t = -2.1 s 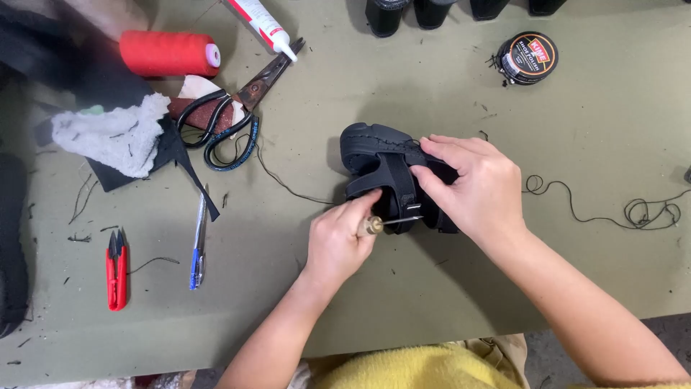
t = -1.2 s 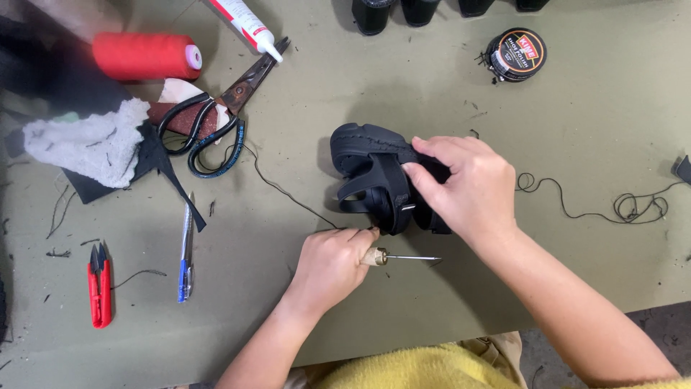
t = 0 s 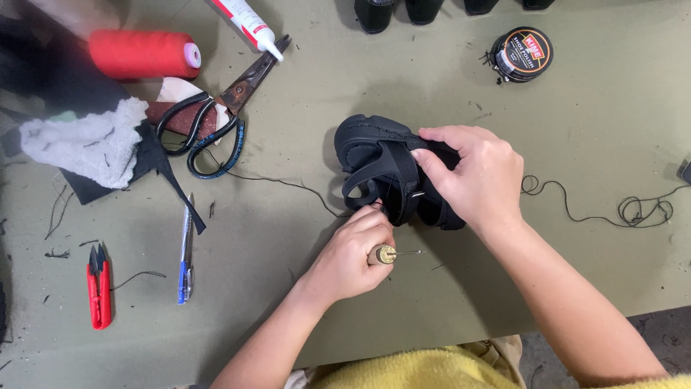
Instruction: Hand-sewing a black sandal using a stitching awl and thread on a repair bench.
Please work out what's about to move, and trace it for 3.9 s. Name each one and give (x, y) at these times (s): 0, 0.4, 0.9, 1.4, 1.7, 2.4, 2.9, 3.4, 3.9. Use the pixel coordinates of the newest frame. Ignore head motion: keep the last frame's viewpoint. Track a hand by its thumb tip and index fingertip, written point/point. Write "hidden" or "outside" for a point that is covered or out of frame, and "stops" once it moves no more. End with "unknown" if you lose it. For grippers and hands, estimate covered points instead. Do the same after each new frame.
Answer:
black sandal: (394, 171) (383, 194) (380, 204) (380, 204) (373, 206) (383, 208) (390, 208) (400, 213) (400, 213)
stitching awl with wooden handle: (383, 254) (343, 321) (284, 284) (310, 184) (309, 190) stops
long black sewing thread: (568, 211) (568, 211) (568, 211) (568, 211) (568, 211) (560, 210) (561, 209) (501, 197) (520, 230)
left hand: (387, 251)/(388, 252) (344, 308)/(333, 310) (302, 272)/(300, 244) (342, 185)/(342, 156) (336, 187)/(336, 159) (336, 189)/(335, 161) (338, 188)/(337, 161) (340, 192)/(341, 166) (342, 190)/(341, 166)
right hand: (422, 154)/(423, 136) (401, 190)/(407, 178) (403, 202)/(405, 193) (400, 206)/(405, 206) (398, 196)/(398, 204) (413, 195)/(413, 201) (419, 209)/(416, 209) (488, 211)/(500, 230) (514, 231)/(527, 247)

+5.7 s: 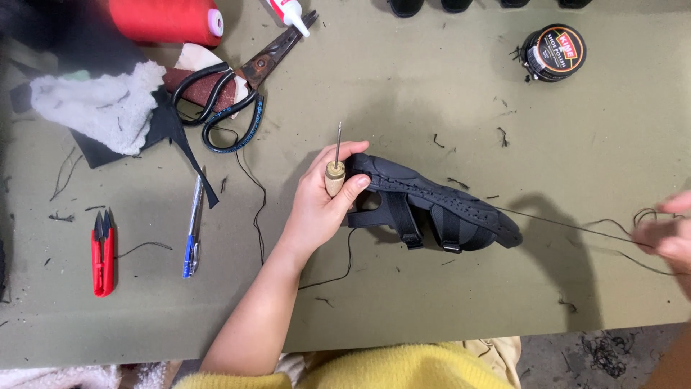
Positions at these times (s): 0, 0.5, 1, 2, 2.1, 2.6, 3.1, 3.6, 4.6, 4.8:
black sandal: (426, 202) (426, 209) (430, 207) (415, 201) (411, 200) (430, 186) (440, 188) (447, 182) (427, 185) (424, 193)
stitching awl with wooden handle: (335, 171) (333, 177) (335, 176) (313, 165) (306, 167) (433, 219) (360, 204) (355, 210) (381, 178) (380, 195)
long black sewing thread: (578, 227) (580, 214) (585, 194) stops
left hand: (363, 176)/(365, 150) (364, 182)/(363, 152) (365, 179)/(365, 150) (344, 162)/(339, 135) (337, 159)/(332, 134) (436, 232)/(444, 170) (370, 223)/(358, 201) (357, 231)/(344, 206) (398, 199)/(365, 200) (399, 213)/(376, 202)

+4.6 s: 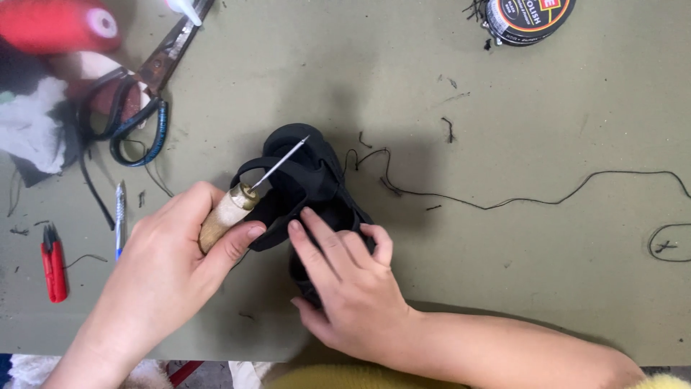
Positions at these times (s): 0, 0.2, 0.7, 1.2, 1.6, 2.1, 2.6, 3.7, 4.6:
black sandal: (313, 203) (306, 214) (310, 219) (306, 217) (312, 216) (307, 222) (304, 243) (305, 235) (304, 236)
stitching awl with wooden handle: (238, 203) (237, 224) (225, 253) (275, 222) (273, 220) (276, 219) (264, 245) (285, 248) (289, 238)
left hand: (256, 230)/(218, 232) (252, 248)/(242, 229) (215, 272)/(184, 282) (276, 239)/(237, 250) (270, 238)/(234, 250) (268, 233)/(241, 244) (250, 262)/(221, 264) (280, 266)/(243, 272) (287, 252)/(251, 255)
right hand: (299, 297)/(295, 229) (302, 299)/(314, 238) (308, 302)/(329, 234) (302, 298)/(329, 229) (306, 298)/(331, 229) (302, 301)/(325, 230) (286, 331)/(325, 264) (322, 311)/(322, 270) (326, 309)/(320, 271)

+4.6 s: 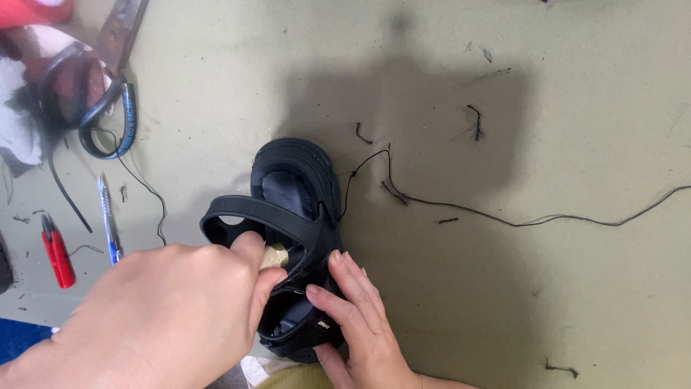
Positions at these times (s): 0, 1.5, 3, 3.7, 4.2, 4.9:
black sandal: (297, 246) (304, 247) (275, 210) (289, 198) (290, 205) (270, 216)
stitching awl with wooden handle: (274, 256) (293, 252) (240, 199) (238, 196) (230, 202) (217, 210)
long black sewing thread: (599, 223) (599, 223) (599, 223) (599, 223) (444, 137) outside
left hand: (270, 276)/(229, 277) (291, 271)/(256, 273) (244, 219)/(243, 198) (245, 218)/(242, 200) (234, 219)/(229, 211) (220, 225)/(218, 221)
right hand: (320, 331)/(312, 293) (325, 332)/(320, 291) (282, 323)/(301, 242) (314, 306)/(348, 221) (402, 191)/(398, 176) unknown

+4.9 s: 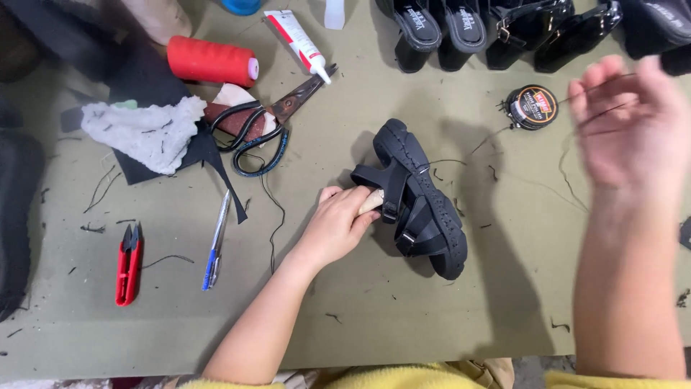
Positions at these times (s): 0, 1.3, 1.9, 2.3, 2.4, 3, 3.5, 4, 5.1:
stitching awl with wooden handle: (373, 201) (374, 199) (376, 198) (399, 220) (401, 220) (404, 213) (399, 214) (396, 217) (397, 221)
long black sewing thread: (567, 103) (548, 217) (541, 214) (554, 216) (556, 219) (559, 219) (562, 218) (563, 220) (567, 222)
left hand: (373, 211)/(368, 211) (376, 214)/(372, 203) (381, 211)/(374, 199) (403, 231)/(400, 221) (407, 233)/(408, 227) (401, 218)/(410, 222) (402, 229)/(399, 218) (398, 234)/(393, 216) (398, 235)/(396, 224)
right hand: (644, 63)/(635, 80) (439, 179)/(435, 172) (449, 179)/(443, 169) (440, 204)/(449, 180) (439, 201)/(450, 180) (443, 186)/(455, 179) (441, 183)/(454, 177) (440, 185)/(452, 177) (438, 189)/(449, 179)

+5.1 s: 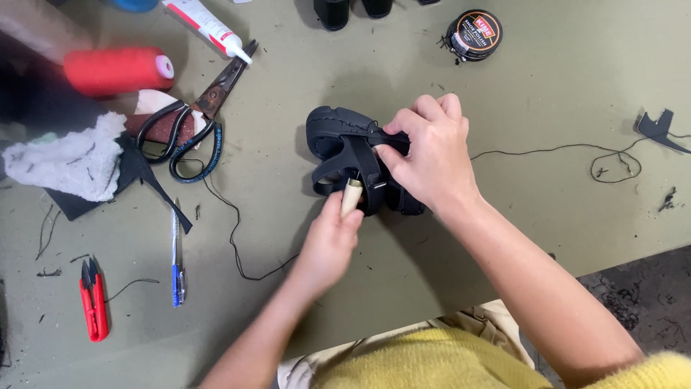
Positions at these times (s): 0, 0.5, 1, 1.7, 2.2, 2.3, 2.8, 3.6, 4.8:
black sandal: (365, 159) (364, 159) (363, 161) (381, 152) (388, 147) (389, 145) (404, 140) (418, 147) (417, 149)
stitching awl with wooden handle: (352, 194) (353, 198) (358, 203) (354, 212) (337, 213) (336, 209) (350, 207) (373, 216) (369, 222)
long black sewing thread: (524, 152) (527, 152) (518, 156) (535, 152) (535, 142) (536, 141) (560, 130) stops
left hand: (355, 209)/(354, 198) (350, 206)/(368, 203) (363, 217)/(365, 208) (354, 226)/(366, 218) (338, 230)/(348, 228) (336, 226)/(341, 225) (356, 226)/(351, 226) (382, 235)/(367, 233) (376, 238)/(359, 245)
right hand: (384, 150)/(390, 137) (386, 155)/(393, 137) (387, 153)/(393, 138) (398, 136)/(408, 121) (407, 127)/(411, 113) (405, 127)/(410, 113) (427, 124)/(424, 109) (437, 138)/(441, 119) (435, 138)/(439, 121)

